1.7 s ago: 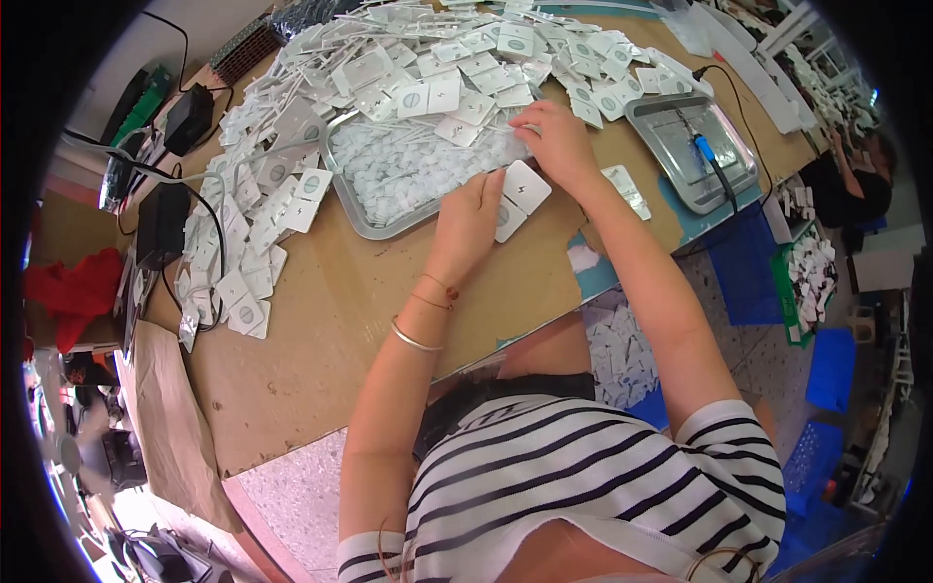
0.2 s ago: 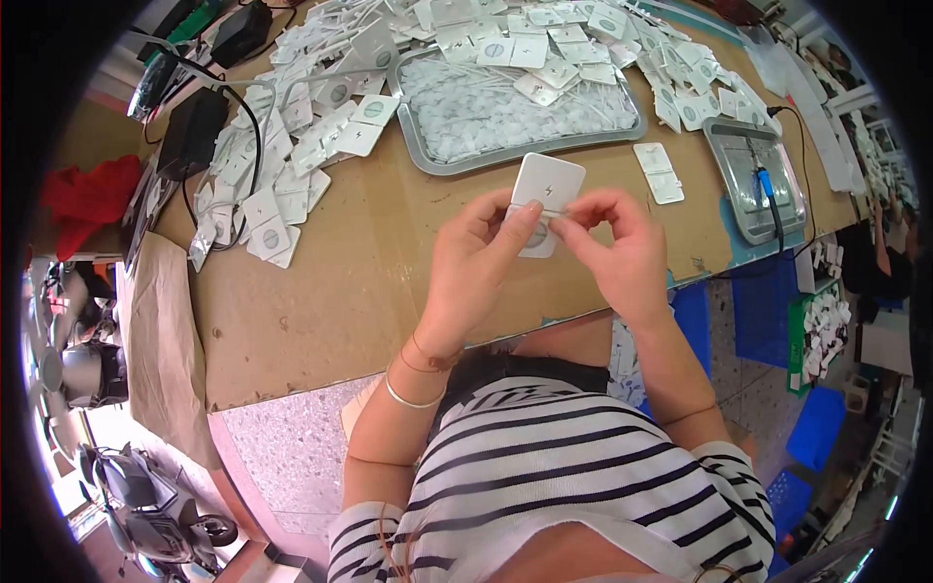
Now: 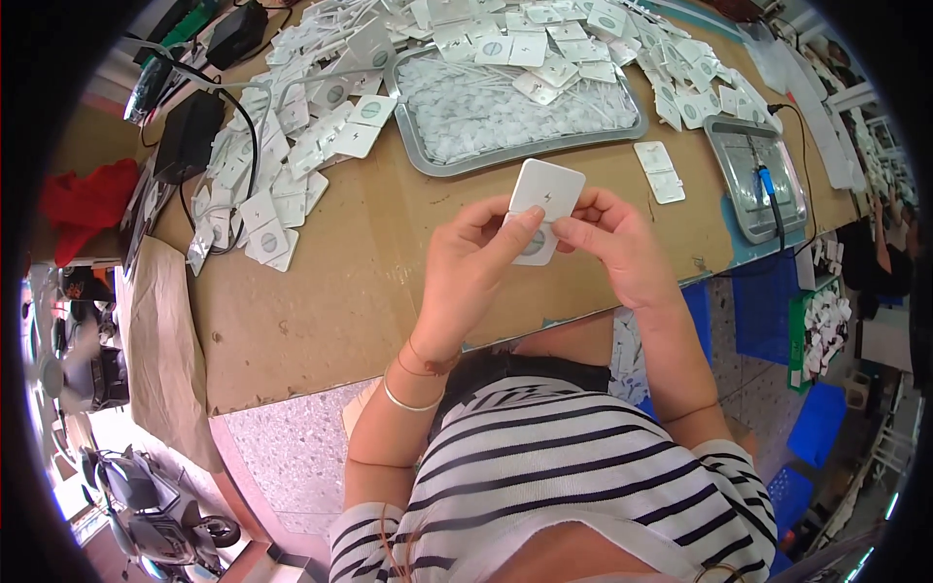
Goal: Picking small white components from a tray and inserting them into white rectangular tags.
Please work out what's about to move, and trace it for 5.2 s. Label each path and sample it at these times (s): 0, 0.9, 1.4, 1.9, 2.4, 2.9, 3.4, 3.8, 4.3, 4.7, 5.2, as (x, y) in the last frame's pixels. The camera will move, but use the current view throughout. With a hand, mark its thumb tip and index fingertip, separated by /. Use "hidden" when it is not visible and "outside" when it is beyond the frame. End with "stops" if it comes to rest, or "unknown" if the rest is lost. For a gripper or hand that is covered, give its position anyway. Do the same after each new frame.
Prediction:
white rectangular tag: (541, 211) (487, 190) (495, 203) (487, 227) (520, 236) (585, 228) (641, 175) (624, 173) stops
left hand: (531, 214)/(536, 206) (483, 185)/(498, 193) (491, 202)/(539, 201) (469, 207)/(532, 209) (479, 204)/(558, 236) (567, 227)/(568, 247) (614, 148)/(586, 165) (545, 73)/(540, 63) outside (415, 17)/(411, 15) (471, 74)/(442, 31)
right hand: (560, 224)/(556, 194) (571, 120)/(567, 114) (552, 209)/(533, 181) (565, 234)/(547, 205) (535, 220)/(538, 208) (592, 204)/(595, 184) (666, 157)/(668, 147) (595, 116)/(598, 112) (584, 97)/(581, 89) (558, 106)/(554, 98) (582, 115)/(579, 112)

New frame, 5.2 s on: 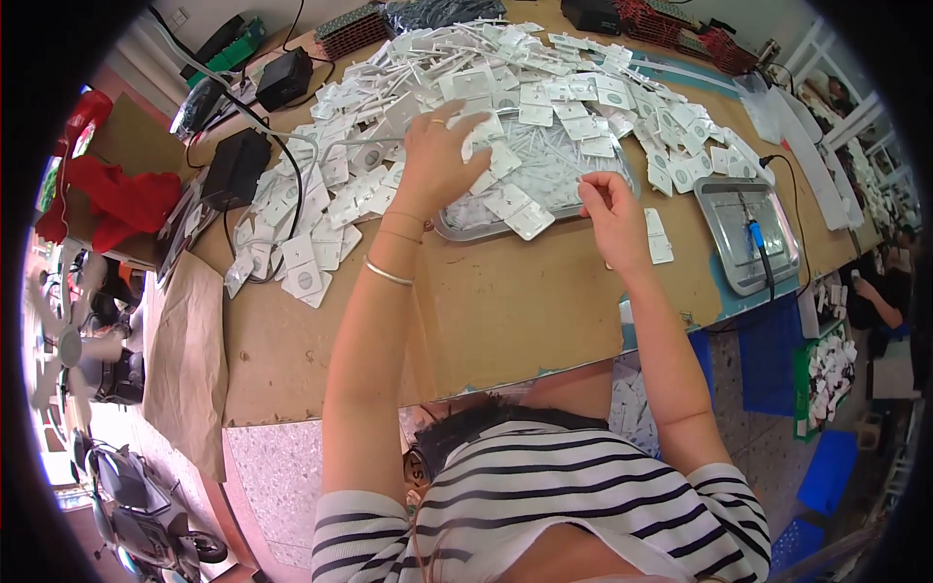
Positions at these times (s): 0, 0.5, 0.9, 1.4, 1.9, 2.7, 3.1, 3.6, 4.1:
white rectangular tag: hidden (470, 138) (537, 219) (539, 246) (533, 252) (544, 259) (545, 265) (551, 271) (490, 275)
left hand: (489, 150)/(466, 109) (469, 159)/(483, 151) (538, 243)/(538, 221) (531, 248)/(544, 248) (521, 260)/(530, 254) (532, 278)/(544, 262) (528, 289)/(537, 274) (536, 303)/(539, 282) (496, 269)/(513, 264)
right hand: (580, 188)/(579, 184) (590, 211)/(588, 205) (566, 237)/(567, 223) (556, 251)/(565, 218) (555, 268)/(545, 258) (551, 281)/(556, 271) (549, 293)/(558, 286) (561, 288)/(559, 284) (545, 273)/(518, 259)

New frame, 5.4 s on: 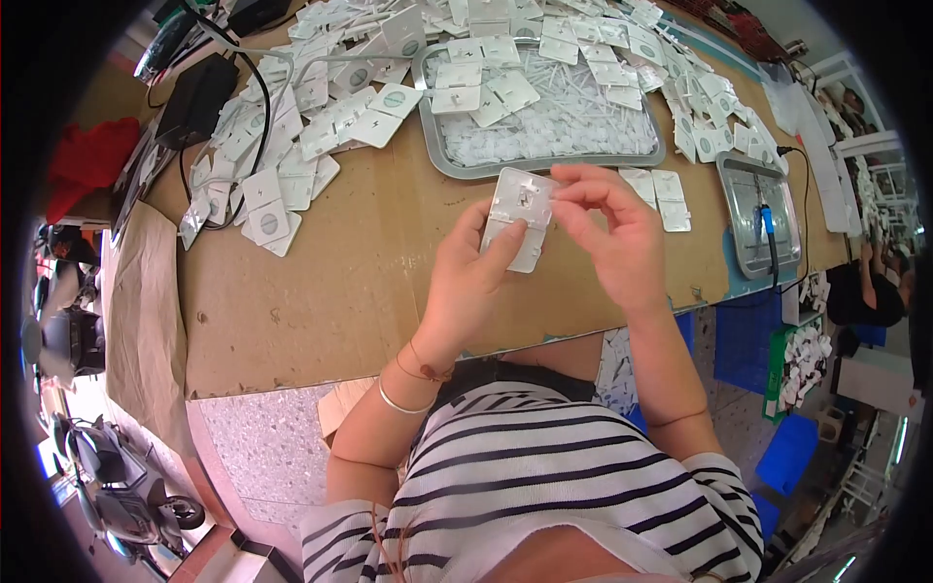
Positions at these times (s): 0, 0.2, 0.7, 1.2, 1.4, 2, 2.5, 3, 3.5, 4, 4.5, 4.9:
white rectangular tag: (518, 219) (536, 229) (569, 244) (620, 201) (608, 206) stops
white rectangular tag: (504, 96) (504, 96) (504, 96) (504, 96) (502, 98) (492, 105) (483, 113) (539, 163) (539, 166) (480, 162) stops
left hand: (516, 224)/(518, 207) (535, 236)/(533, 215) (558, 250)/(550, 236) (593, 171)/(556, 179) (528, 104)/(508, 79) (521, 74)/(510, 65) (460, 100)/(476, 103) (533, 178)/(534, 161) (515, 166)/(514, 160) (487, 155)/(483, 142) (491, 156)/(490, 144) (491, 157)/(490, 146)
right hand: (564, 199)/(560, 189) (554, 224)/(559, 214) (583, 219)/(594, 208) (656, 203)/(656, 199) (644, 170)/(644, 163) (604, 196)/(601, 172) (604, 120)/(603, 111) (573, 178)/(565, 165) (554, 181)/(558, 178) (598, 101)/(593, 92) (585, 105)/(591, 103) (591, 101)/(596, 95)

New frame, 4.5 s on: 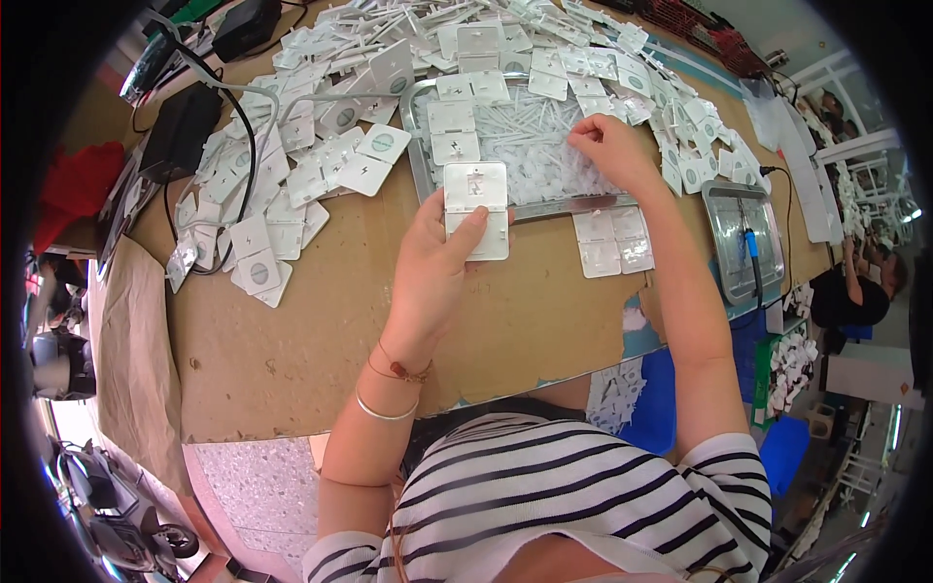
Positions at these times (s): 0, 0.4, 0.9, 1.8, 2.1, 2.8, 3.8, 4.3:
white rectangular tag: (477, 211) (477, 212) (477, 212) (512, 227) (522, 229) (530, 236) (556, 252) (555, 260)
left hand: (483, 208)/(481, 191) (484, 208)/(481, 192) (484, 208)/(480, 189) (520, 229)/(514, 208) (530, 236)/(524, 213) (536, 248)/(526, 222) (542, 247)/(513, 270) (473, 133)/(441, 100)
right hand: (572, 139)/(578, 136) (578, 136)/(584, 128) (562, 142)/(564, 137) (556, 214)/(553, 201) (538, 216)/(540, 205) (543, 216)/(559, 200) (605, 256)/(609, 228) (581, 170)/(582, 153)

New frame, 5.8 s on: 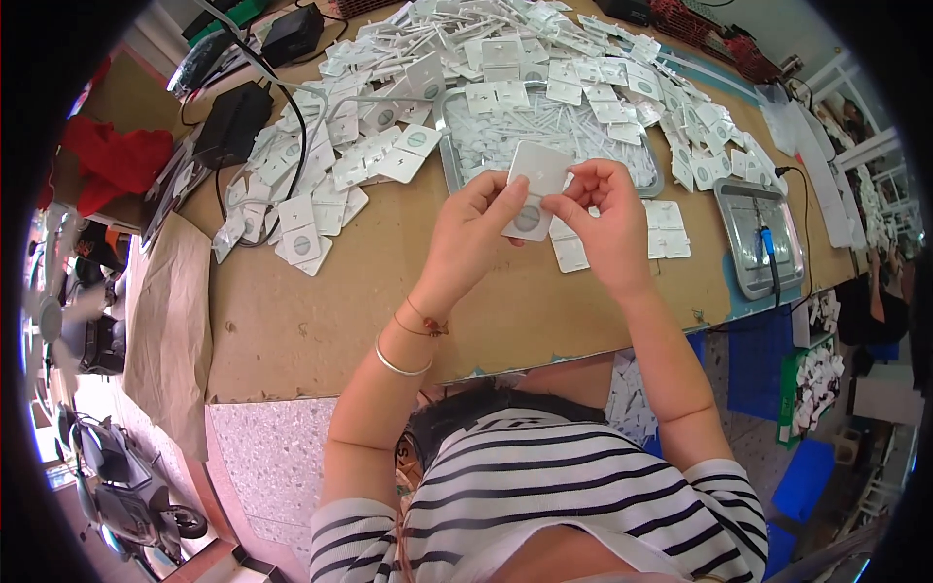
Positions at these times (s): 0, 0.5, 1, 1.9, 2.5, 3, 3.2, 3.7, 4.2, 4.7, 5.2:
white rectangular tag: (534, 191) (490, 192) (442, 177) (495, 211) (518, 243) (529, 250) stops
white rectangular tag: (410, 153) (410, 153) (410, 153) (410, 153) (410, 153) (410, 153) (429, 137) (371, 123) (469, 169) (454, 171) (470, 176)
left hand: (527, 185)/(533, 192) (478, 185)/(492, 196) (424, 166)/(448, 173) (495, 209)/(519, 227) (509, 236)/(502, 262) (430, 153)/(404, 124) (426, 152)/(416, 123) (384, 139)/(390, 134) (440, 191)/(453, 163) (447, 180)/(466, 164) (478, 195)/(484, 181)
right hand: (553, 198)/(565, 179) (540, 178)/(540, 185) (516, 151)/(514, 139) (514, 196)/(524, 191) (555, 202)/(563, 182) (554, 157)/(559, 146) (553, 135)/(556, 129) (540, 146)/(540, 141) (520, 170)/(509, 162) (501, 202)/(490, 186) (523, 190)/(506, 171)

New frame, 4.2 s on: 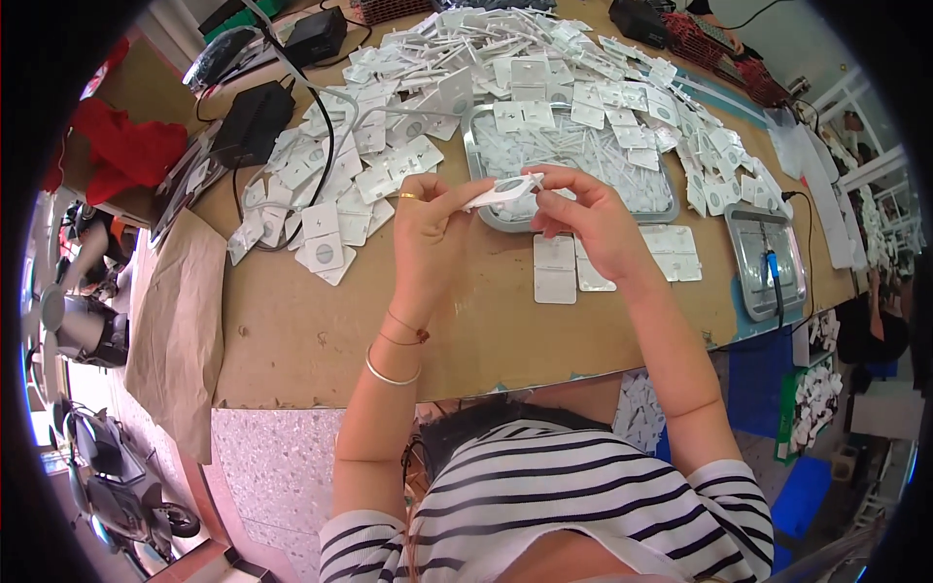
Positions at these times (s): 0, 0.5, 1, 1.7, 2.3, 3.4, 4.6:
white rectangular tag: (504, 191) (486, 193) (500, 197) (510, 212) (507, 213) (517, 216) (427, 177)
left hand: (469, 209)/(484, 183) (479, 199)/(495, 184) (509, 216)/(512, 202) (510, 219)/(516, 216) (496, 215)/(509, 224) (516, 232)/(522, 227) (418, 186)/(435, 199)
right hand: (548, 193)/(537, 185) (530, 224)/(520, 208) (551, 213)/(537, 195) (543, 228)/(545, 225) (539, 229)/(553, 206) (549, 231)/(551, 230) (514, 173)/(514, 162)

